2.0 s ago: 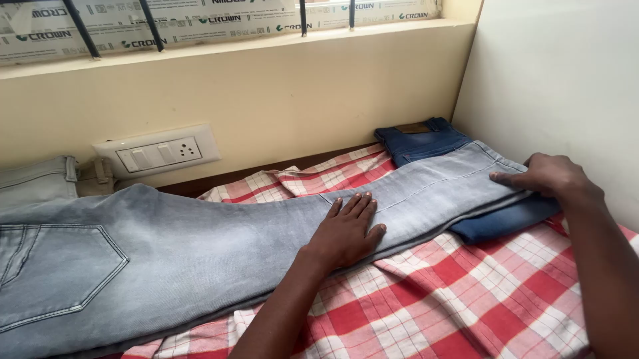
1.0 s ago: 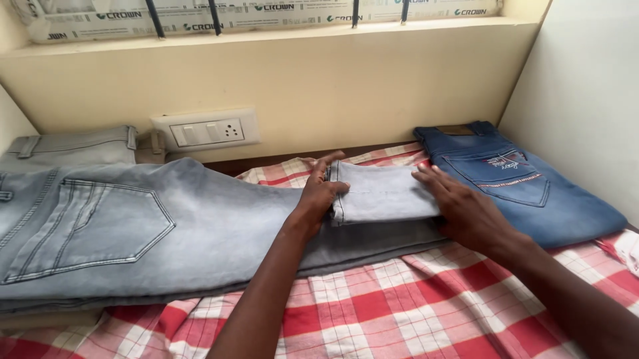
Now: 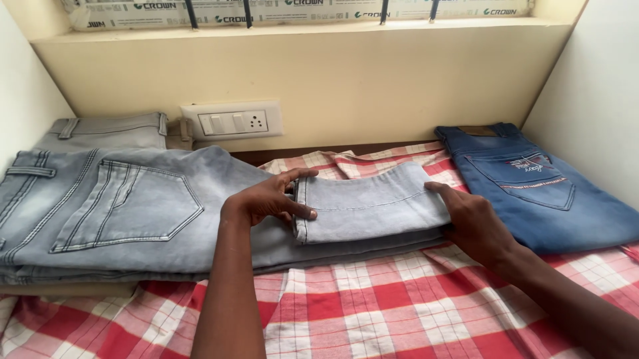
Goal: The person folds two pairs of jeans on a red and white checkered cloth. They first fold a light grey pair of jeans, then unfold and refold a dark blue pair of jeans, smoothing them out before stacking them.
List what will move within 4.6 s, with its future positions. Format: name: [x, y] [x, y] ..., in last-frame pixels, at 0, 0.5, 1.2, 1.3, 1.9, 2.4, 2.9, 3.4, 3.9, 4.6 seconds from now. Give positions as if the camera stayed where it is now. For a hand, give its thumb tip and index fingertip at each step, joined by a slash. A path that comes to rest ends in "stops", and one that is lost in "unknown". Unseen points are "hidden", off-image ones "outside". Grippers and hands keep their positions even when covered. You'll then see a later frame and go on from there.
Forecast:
light grey faded jeans: [220, 209] [218, 207] [218, 210] [218, 210] [207, 210] [197, 207] [232, 215] stops
left hand: [314, 218]/[317, 171] [310, 220]/[308, 172] [307, 225]/[301, 177] [307, 224]/[302, 178] [290, 219]/[287, 168] [280, 222]/[278, 173] [357, 205]/[356, 163] [351, 196]/[338, 170] [334, 187]/[312, 167] [316, 183]/[290, 161]
right hand: [437, 225]/[429, 180] [431, 236]/[408, 191] [454, 233]/[409, 187] [447, 233]/[410, 187] [438, 245]/[410, 181] [428, 246]/[398, 195] [359, 215]/[366, 187] [355, 216]/[353, 189] [384, 192]/[391, 167] [387, 195]/[399, 168]

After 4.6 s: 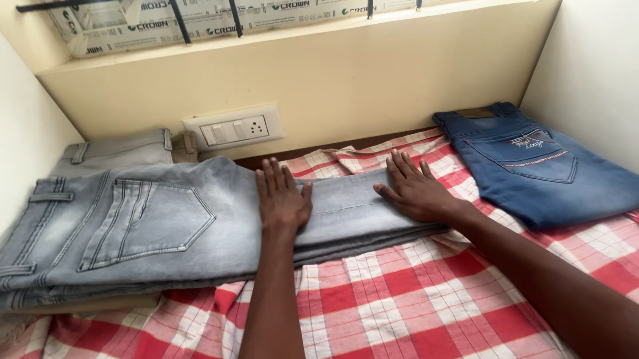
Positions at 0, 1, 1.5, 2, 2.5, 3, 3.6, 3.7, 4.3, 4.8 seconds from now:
light grey faded jeans: [225, 221] [225, 221] [225, 221] [227, 220] [317, 202] [311, 204] [269, 220] [272, 213] [255, 212] [244, 219]
left hand: [309, 182]/[283, 163] [326, 203]/[307, 181] [316, 211]/[303, 190] [313, 210]/[299, 186] [361, 233]/[358, 206] [366, 235]/[366, 201] [284, 153]/[313, 144] [305, 170]/[283, 155] [237, 164]/[236, 136] [182, 202]/[176, 182]
right hand: [379, 188]/[390, 160] [360, 215]/[363, 186] [396, 178]/[421, 166] [392, 192]/[394, 187] [483, 150]/[495, 133] [484, 168]/[511, 151] [347, 197]/[353, 174] [338, 212]/[326, 193] [364, 212]/[359, 167] [341, 241]/[321, 193]

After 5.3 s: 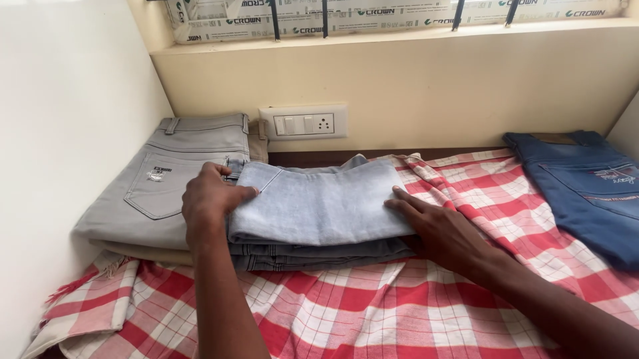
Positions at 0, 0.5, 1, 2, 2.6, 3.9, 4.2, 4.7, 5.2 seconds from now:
light grey faded jeans: [318, 209] [335, 203] [384, 209] [381, 211] [381, 211] [387, 212] [388, 210] [395, 110] [400, 209]
left hand: [256, 194]/[221, 174] [282, 171]/[232, 146] [318, 193]/[278, 159] [357, 197]/[339, 172] [393, 201]/[391, 166] [319, 187]/[284, 192] [322, 190]/[309, 187] [303, 157]/[294, 138] [322, 171]/[326, 155]
right hand: [407, 244]/[385, 200] [418, 212]/[404, 181] [478, 236]/[449, 206] [395, 195]/[401, 168] [407, 187]/[411, 151] [437, 179]/[450, 180] [436, 176]/[440, 178] [485, 125]/[492, 101] [455, 173]/[448, 165]

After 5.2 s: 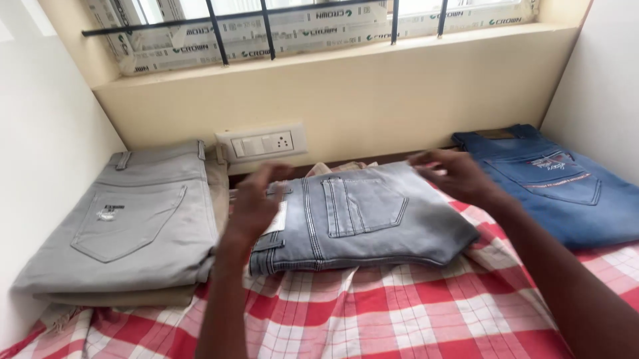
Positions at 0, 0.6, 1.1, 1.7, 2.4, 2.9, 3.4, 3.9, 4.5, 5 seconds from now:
light grey faded jeans: [359, 217] [359, 217] [359, 217] [359, 217] [359, 217] [371, 210] [369, 151] [362, 227] [368, 231] [365, 216]
left hand: [285, 183]/[287, 167] [345, 213]/[326, 188] [335, 210]/[310, 182] [331, 211]/[316, 187] [332, 213]/[317, 190] [331, 211]/[316, 188] [323, 189]/[314, 169] [271, 176]/[285, 178] [325, 198]/[304, 192] [328, 205]/[294, 182]
right hand: [416, 172]/[409, 164] [362, 199]/[358, 178] [401, 179]/[406, 158] [362, 232]/[350, 202] [417, 185]/[443, 154] [413, 190]/[422, 192] [393, 90]/[395, 82] [409, 292]/[360, 254] [357, 175]/[385, 145] [365, 142]/[365, 144]

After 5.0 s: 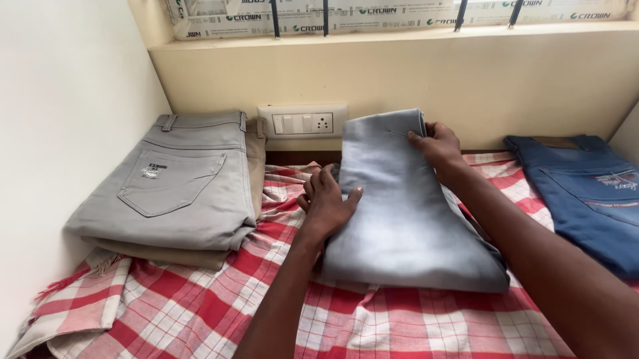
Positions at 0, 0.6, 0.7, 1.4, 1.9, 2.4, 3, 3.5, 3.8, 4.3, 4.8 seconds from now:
light grey faded jeans: [399, 209] [400, 222] [403, 223] [403, 218] [409, 218] stops
left hand: [363, 193]/[331, 166] [369, 208]/[341, 175] [374, 197]/[340, 168] [367, 194]/[328, 170] [390, 217]/[368, 175] [399, 221]/[376, 189] [398, 219]/[375, 188] [395, 218]/[373, 186] [396, 220]/[375, 186] [393, 220]/[372, 184] [463, 299]/[460, 221]
right hand: [409, 134]/[408, 136] [405, 158]/[418, 155] [415, 152]/[420, 164] [409, 159]/[423, 138] [397, 184]/[398, 157] [380, 197]/[368, 172] [357, 169]/[350, 151] [379, 164]/[383, 144] [395, 209]/[390, 178] [431, 207]/[428, 177] [468, 186]/[467, 192]

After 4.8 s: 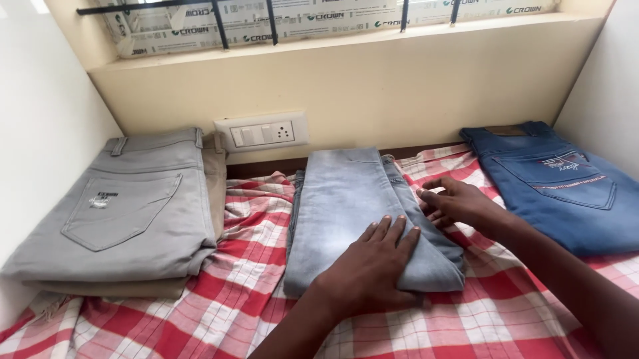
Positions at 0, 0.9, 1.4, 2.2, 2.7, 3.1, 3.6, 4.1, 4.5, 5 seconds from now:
light grey faded jeans: [364, 221] [367, 225] [429, 103] [373, 229] [398, 236] [366, 219] [113, 192] [127, 195] [122, 214] [132, 212]
left hand: [423, 305]/[413, 227] [408, 234]/[397, 218] [317, 41]/[345, 71] [316, 173]/[309, 155] [330, 200]/[312, 200] [285, 204]/[268, 185] [86, 136]/[11, 94] [147, 181]/[121, 164] [154, 197]/[121, 174] [190, 187]/[168, 176]
right hand: [421, 190]/[423, 195] [397, 196]/[388, 212] [379, 90]/[351, 44] [372, 170]/[382, 147] [387, 192]/[387, 174] [360, 161]/[355, 157] [174, 163]/[184, 177] [152, 200]/[180, 194] [169, 229]/[182, 235] [471, 193]/[467, 175]

